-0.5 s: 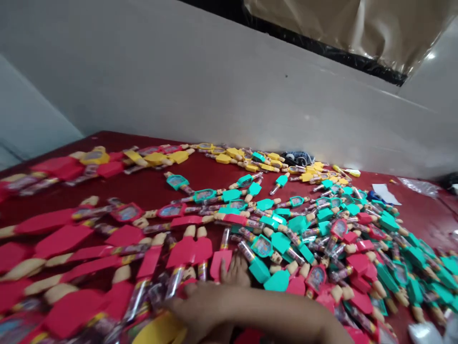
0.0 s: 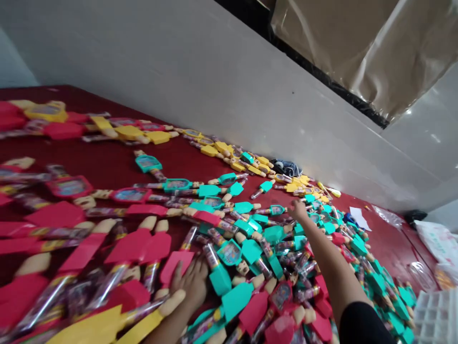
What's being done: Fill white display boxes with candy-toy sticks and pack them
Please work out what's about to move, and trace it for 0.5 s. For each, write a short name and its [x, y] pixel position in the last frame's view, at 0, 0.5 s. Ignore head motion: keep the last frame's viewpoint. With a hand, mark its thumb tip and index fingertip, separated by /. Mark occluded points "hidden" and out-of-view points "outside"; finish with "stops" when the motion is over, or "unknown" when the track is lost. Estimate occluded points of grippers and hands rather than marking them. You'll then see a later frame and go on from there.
left hand: [197, 275]/[204, 259] [177, 294]/[176, 280]
right hand: [287, 209]/[289, 203] [280, 197]/[287, 185]

